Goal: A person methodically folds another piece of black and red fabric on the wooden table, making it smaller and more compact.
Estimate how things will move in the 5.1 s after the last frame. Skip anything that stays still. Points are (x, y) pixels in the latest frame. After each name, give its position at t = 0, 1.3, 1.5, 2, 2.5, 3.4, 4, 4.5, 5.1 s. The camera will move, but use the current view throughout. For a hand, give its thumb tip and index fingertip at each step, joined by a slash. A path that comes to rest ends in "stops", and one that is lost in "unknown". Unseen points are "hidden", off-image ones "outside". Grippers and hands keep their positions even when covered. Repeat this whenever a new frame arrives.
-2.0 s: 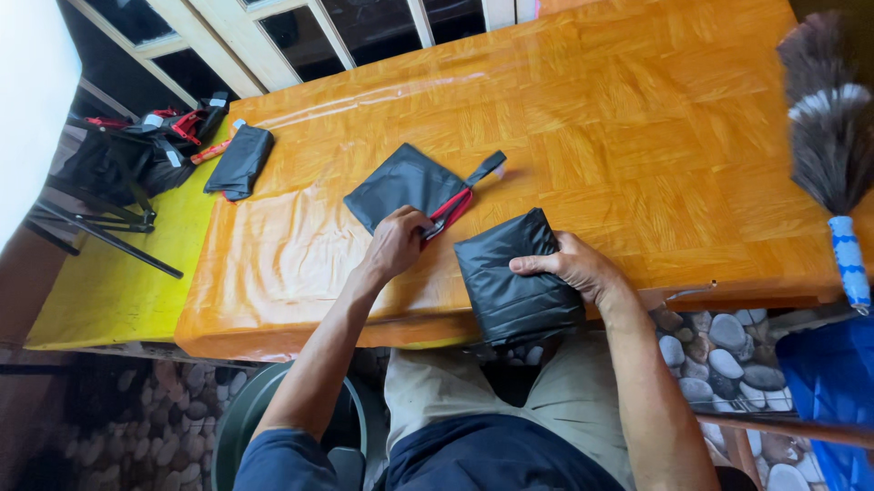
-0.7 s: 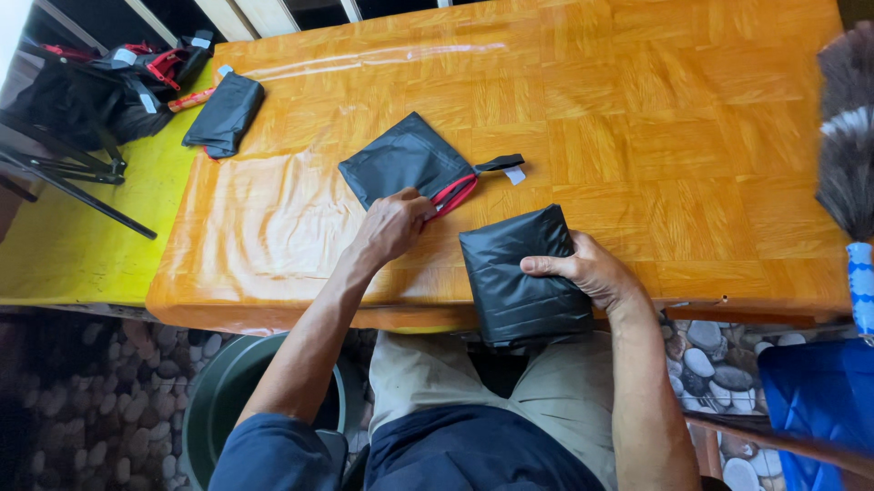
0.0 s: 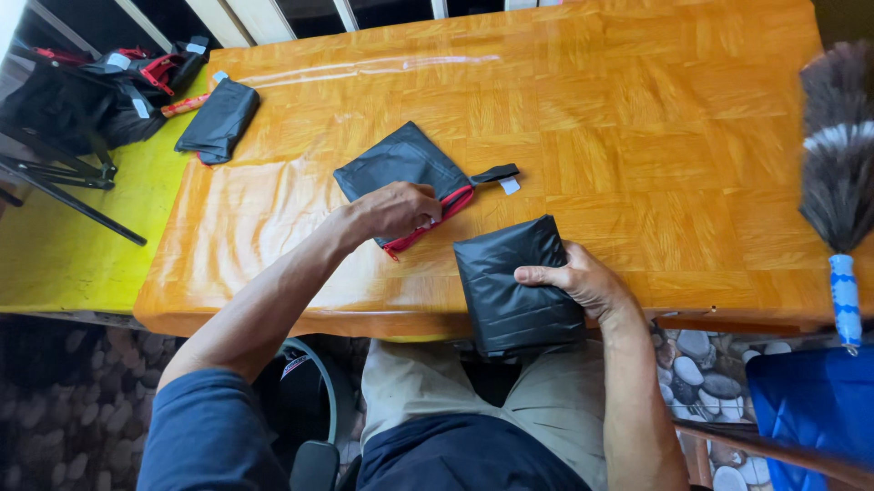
black pouch with red zipper: (403, 180) (398, 189) (397, 194) (389, 194) (399, 203) (407, 207) (401, 176) (377, 160) (390, 138)
folded black fabric bundle: (518, 286) (518, 286) (517, 287) (517, 287) (519, 291) (517, 289) (507, 274) (505, 261) (495, 255)
left hand: (431, 229)/(437, 229) (444, 227)/(446, 224) (445, 223)/(448, 219) (440, 220)/(453, 212) (449, 228)/(454, 216) (453, 208)/(468, 187) (459, 228)/(484, 190) (444, 226)/(478, 185) (447, 225)/(466, 198)
right hand: (508, 281)/(517, 263) (502, 284)/(511, 263) (503, 283)/(511, 260) (505, 283)/(514, 256) (507, 283)/(517, 259) (507, 287)/(516, 266) (481, 275)/(499, 229) (455, 267)/(472, 187) (448, 259)/(483, 210)

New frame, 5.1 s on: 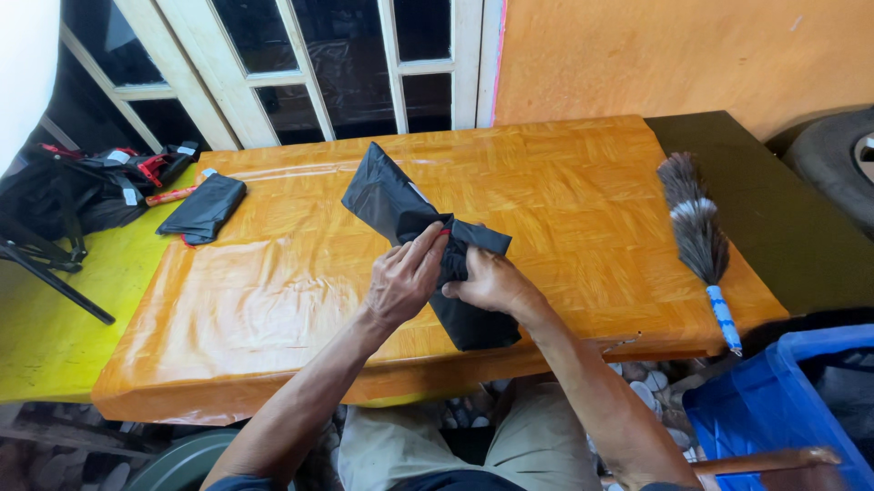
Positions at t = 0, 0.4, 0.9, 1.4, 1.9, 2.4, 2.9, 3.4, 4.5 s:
black pouch with red zipper: (393, 202) (387, 217) (394, 211) (408, 203) (433, 209) (442, 231) (455, 235) (452, 226) (431, 224)
folded black fabric bundle: (470, 293) (462, 305) (455, 309) (460, 305) (449, 299) (457, 308) (460, 310) (458, 321) (443, 328)
left hand: (436, 264)/(449, 244) (439, 266)/(455, 251) (434, 274)/(451, 254) (442, 281)/(435, 252) (434, 277)/(416, 259) (447, 302)/(430, 285) (448, 306)/(433, 288) (446, 288)/(431, 272) (424, 273)/(445, 280)
right hand: (434, 297)/(457, 261) (435, 299)/(456, 259) (432, 301)/(447, 259) (440, 283)/(468, 248) (454, 298)/(458, 281) (481, 298)/(499, 266) (498, 297)/(508, 283) (497, 289)/(496, 277) (464, 269)/(463, 269)

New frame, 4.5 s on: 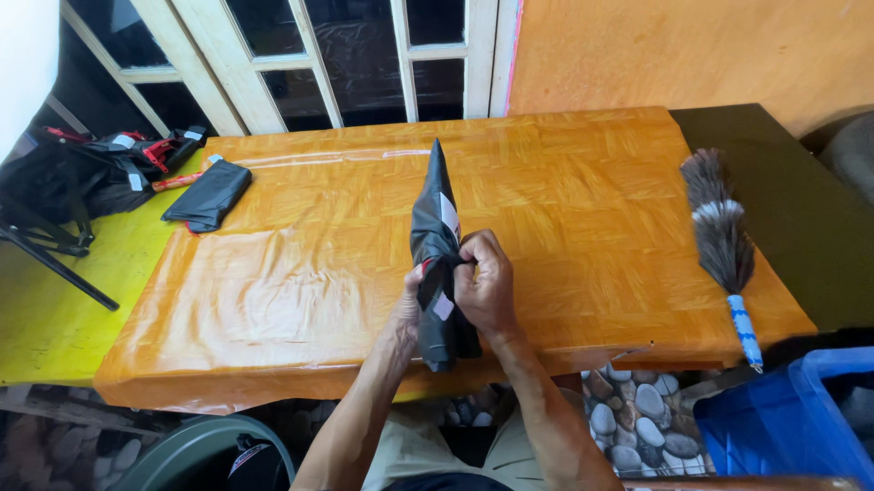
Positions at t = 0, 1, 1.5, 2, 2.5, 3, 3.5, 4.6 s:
black pouch with red zipper: (437, 218) (462, 263) (460, 276) (461, 283) (457, 263) (459, 266) (458, 266) (465, 262)
left hand: (429, 268)/(450, 275) (441, 336)/(433, 300) (443, 342)/(427, 322) (447, 331)/(433, 283) (436, 274)/(417, 250) (429, 305)/(430, 297) (444, 314)/(430, 267) (474, 297)/(465, 256)
right hand: (469, 269)/(467, 268) (481, 319)/(495, 291) (480, 328)/(495, 304) (478, 324)/(493, 290) (476, 289)/(485, 265) (479, 310)/(483, 301) (473, 323)/(485, 296) (447, 250)/(471, 232)

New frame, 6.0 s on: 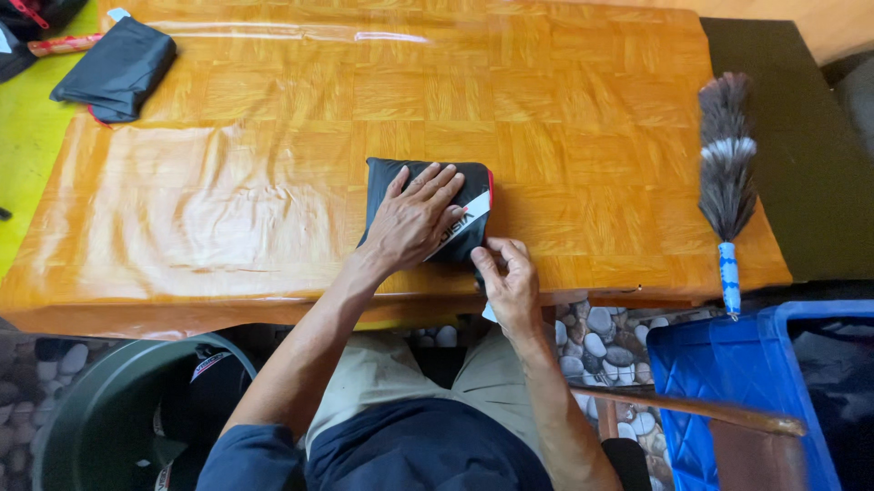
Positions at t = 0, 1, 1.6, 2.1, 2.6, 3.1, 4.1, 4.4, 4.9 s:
black pouch with red zipper: (430, 211) (432, 210) (431, 200) (451, 208) (452, 213) stops
left hand: (465, 215)/(465, 182) (461, 221)/(467, 189) (464, 239)/(469, 217) (482, 222)/(484, 198) (503, 183)/(498, 175) (496, 188)/(492, 173) (491, 188)/(487, 190) stops
right hand: (478, 256)/(482, 248) (465, 253)/(478, 252) (427, 188)/(440, 165) (500, 174)/(496, 155) (503, 199)/(500, 178) (504, 203)/(504, 190) (516, 203)/(512, 202) (518, 215)/(514, 214) (512, 237)/(510, 238)

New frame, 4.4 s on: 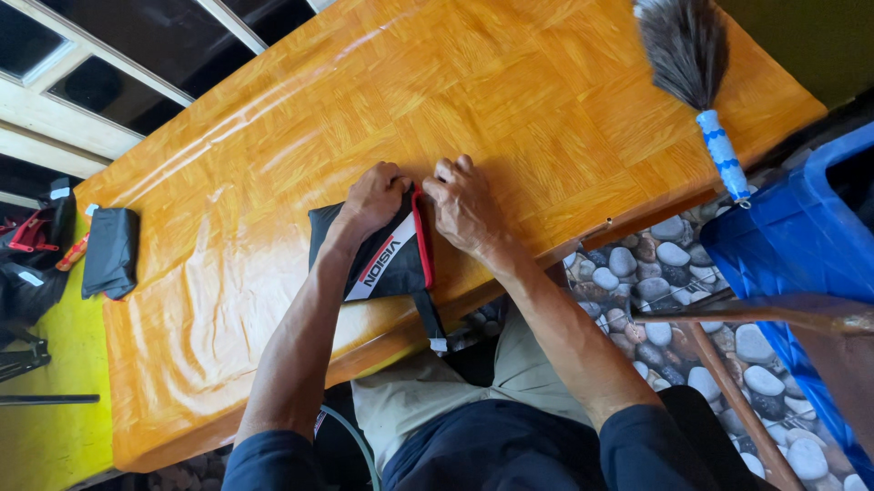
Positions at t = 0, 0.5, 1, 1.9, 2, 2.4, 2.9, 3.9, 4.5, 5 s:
black pouch with red zipper: (370, 244) (371, 245) (369, 248) (354, 254) (343, 257) (332, 251) (342, 261) (341, 275) (330, 268) (289, 308)
left hand: (411, 188)/(408, 193) (411, 187)/(406, 193) (411, 188)/(405, 193) (396, 174)/(396, 177) (376, 162)/(378, 157) (341, 232)/(329, 206) (362, 216)/(327, 180) (368, 238)/(339, 191) (352, 240)/(330, 205) (274, 309)/(268, 291)
right hand: (443, 205)/(436, 207) (443, 233)/(440, 236) (435, 260)/(445, 268) (426, 296)/(431, 290) (406, 271)/(412, 254) (323, 247)/(321, 208) (316, 248)/(337, 195) (351, 228)/(388, 203) (360, 224)/(368, 188) (332, 287)/(334, 248)

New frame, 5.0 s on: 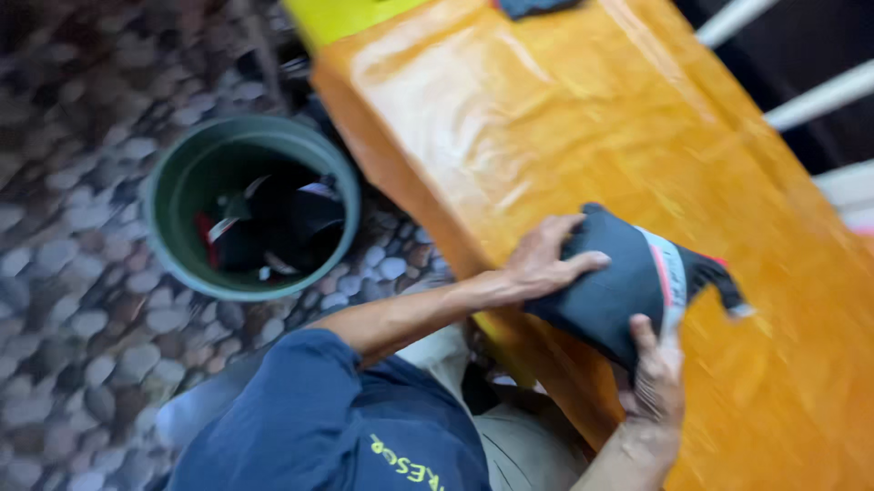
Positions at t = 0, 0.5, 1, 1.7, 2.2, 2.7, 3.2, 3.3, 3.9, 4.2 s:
black pouch with red zipper: (615, 289) (376, 185) (258, 243) (264, 239) hidden hidden hidden hidden hidden hidden
left hand: (603, 267)/(583, 224) (360, 221)/(361, 181) (276, 240)/(263, 242) (285, 260)/(260, 261) unknown
right hand: (633, 321)/(647, 296) (396, 236)/(420, 195) (321, 262)/(330, 255) (331, 274)/(336, 259) (450, 370)/(467, 339) outside outside outside outside outside

